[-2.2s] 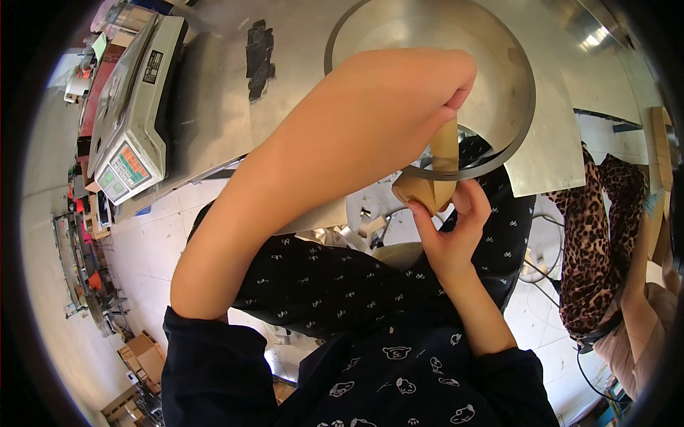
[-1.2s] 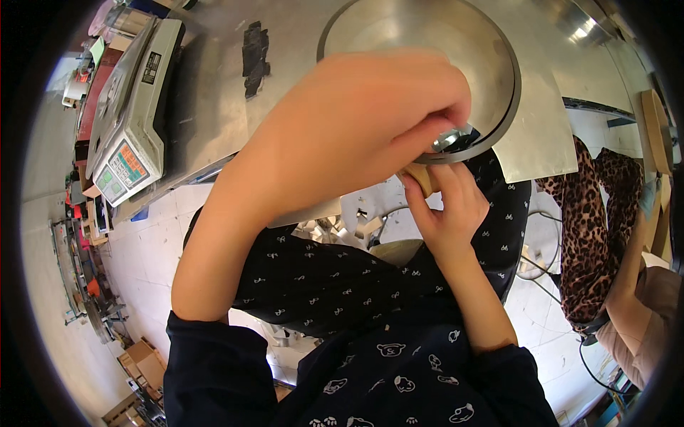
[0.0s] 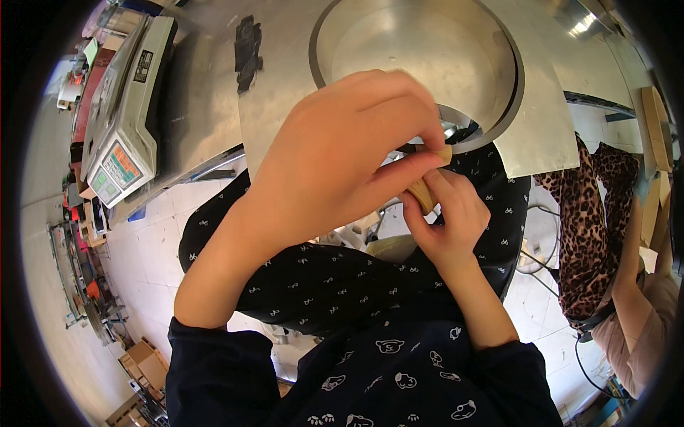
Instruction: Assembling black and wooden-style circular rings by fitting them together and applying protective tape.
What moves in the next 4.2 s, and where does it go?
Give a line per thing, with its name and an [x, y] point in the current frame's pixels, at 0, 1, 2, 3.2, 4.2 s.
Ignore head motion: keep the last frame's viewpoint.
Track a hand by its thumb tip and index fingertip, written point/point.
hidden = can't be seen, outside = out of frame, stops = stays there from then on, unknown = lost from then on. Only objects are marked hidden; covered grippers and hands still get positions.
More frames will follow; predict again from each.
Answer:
roll of brown paper tape: [421, 194] [488, 255] [488, 182] [445, 124] [434, 130]
left hand: [417, 158]/[436, 138] [412, 180]/[420, 169] [403, 170]/[418, 151] [329, 187]/[366, 161] [396, 125]/[435, 110]
right hand: [405, 191]/[424, 163] [501, 241]/[507, 180] [484, 116]/[482, 104] [428, 87]/[450, 80] [435, 58]/[453, 51]

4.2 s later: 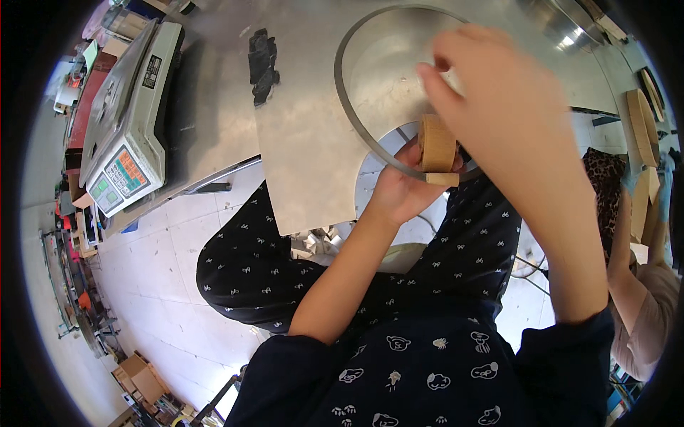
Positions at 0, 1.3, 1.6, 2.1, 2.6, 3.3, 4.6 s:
large dark metal ring: [427, 94] [433, 96] [425, 96] [418, 104] stops
roll of brown paper tape: [438, 143] [446, 199] [436, 208] [477, 295] [493, 253] [425, 144] [437, 206]
left hand: [404, 139]/[439, 125] [434, 193]/[445, 171] [417, 189]/[436, 171] [402, 196]/[418, 182] [410, 200]/[421, 191] [417, 234]/[427, 224] [419, 209]/[434, 179]
right hand: [446, 80]/[461, 73] [441, 211]/[451, 199] [432, 215]/[442, 204] [451, 289]/[477, 257] [481, 232]/[500, 186] [424, 134]/[443, 129] [427, 221]/[454, 195]

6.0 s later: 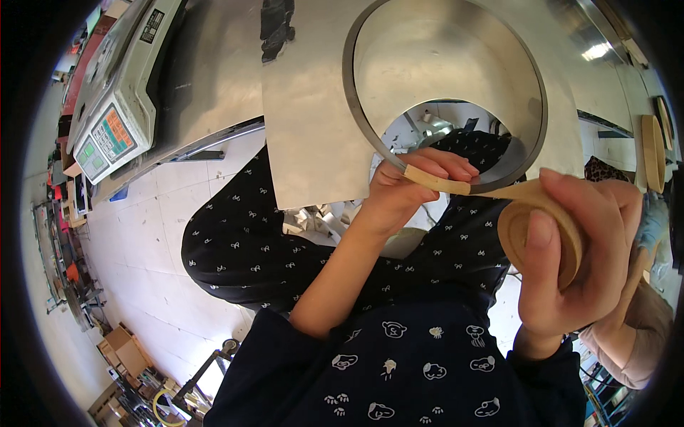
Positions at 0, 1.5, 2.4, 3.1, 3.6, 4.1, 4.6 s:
large dark metal ring: [445, 90] [435, 96] [454, 90] [435, 83] [435, 90] [431, 92] [426, 92]
roll of brown paper tape: [540, 241] [442, 149] [474, 244] [479, 271] [551, 245] [463, 127] [444, 145]
left hand: [431, 200]/[439, 178] [426, 150]/[453, 125] [435, 212]/[449, 172] [425, 191]/[436, 161] [426, 197]/[439, 180] [397, 150]/[435, 131] [430, 143]/[452, 115]
right hand: [525, 231]/[539, 186] [567, 180]/[571, 160] [469, 255]/[478, 232] [473, 278]/[476, 246] [545, 229]/[560, 178] [459, 130]/[477, 124] [521, 132]/[522, 118]

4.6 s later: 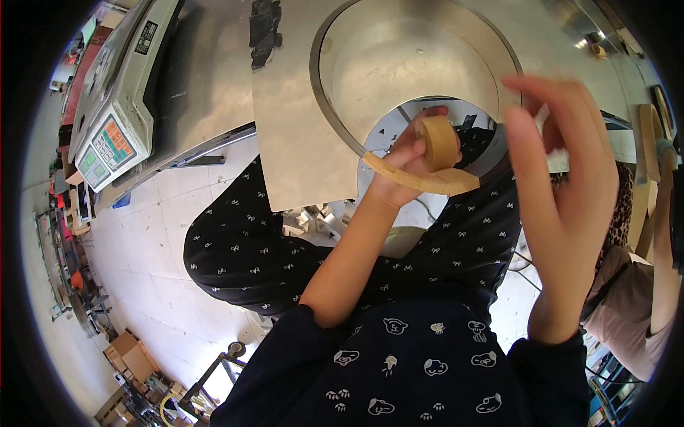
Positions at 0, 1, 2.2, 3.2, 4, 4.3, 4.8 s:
large dark metal ring: [418, 90] [425, 83] [406, 93] [404, 93] [404, 93] [404, 93] [408, 80]
roll of brown paper tape: [438, 142] [457, 235] [518, 194] [428, 138] [455, 216] [465, 229] [454, 245]
left hand: [423, 141]/[445, 112] [430, 185]/[446, 157] [411, 204]/[421, 175] [405, 144]/[434, 110] [394, 310]/[408, 296] [337, 34]/outside [351, 3]/outside
right hand: [509, 124]/[510, 109] [454, 237]/[461, 222] [502, 156]/[500, 127] [491, 91]/[491, 76] [454, 225]/[472, 212] [460, 236]/[480, 225] [446, 251]/[459, 239]

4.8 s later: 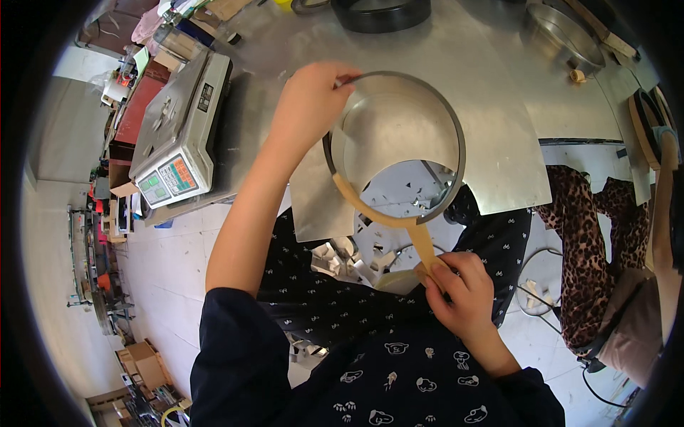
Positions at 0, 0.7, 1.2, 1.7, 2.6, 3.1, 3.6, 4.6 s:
large dark metal ring: [394, 147] [398, 149] [388, 151] [381, 157] [395, 152] [395, 152] [395, 152] [383, 166]
roll of brown paper tape: [434, 273] [427, 254] [458, 290] [443, 203] [426, 212] [421, 214] [428, 242] [441, 274]
left hand: [351, 89]/[349, 73] [398, 223]/[412, 207] [388, 226]/[400, 212] [395, 240]/[397, 222] [397, 176]/[427, 164] [410, 225]/[433, 206] [411, 240]/[424, 205] [389, 242]/[392, 226]
right hand: [430, 280]/[435, 267] [425, 263]/[426, 248] [449, 277]/[460, 241] [425, 182]/[423, 154] [400, 174]/[418, 176] [440, 254]/[450, 229] [425, 251]/[440, 236] [434, 265]/[448, 236]

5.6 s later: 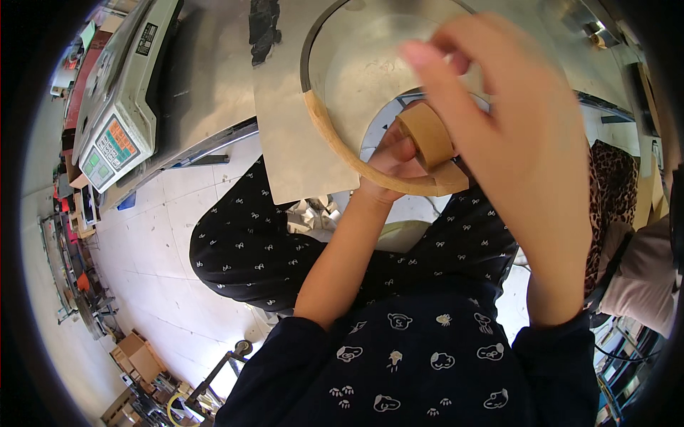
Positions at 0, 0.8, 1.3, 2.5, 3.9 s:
large dark metal ring: [411, 88] [427, 91] [404, 87] [397, 87] [383, 91]
roll of brown paper tape: [425, 136] [452, 226] [521, 288] [425, 141] [495, 170]
left hand: [411, 138]/[435, 100] [424, 205]/[417, 127] [388, 190]/[409, 170] [415, 144]/[428, 104] [374, 199]/[387, 179]
right hand: [439, 62]/[468, 75] [450, 235]/[461, 218] [502, 273]/[526, 235] [414, 77]/[438, 81] [479, 132]/[489, 102]

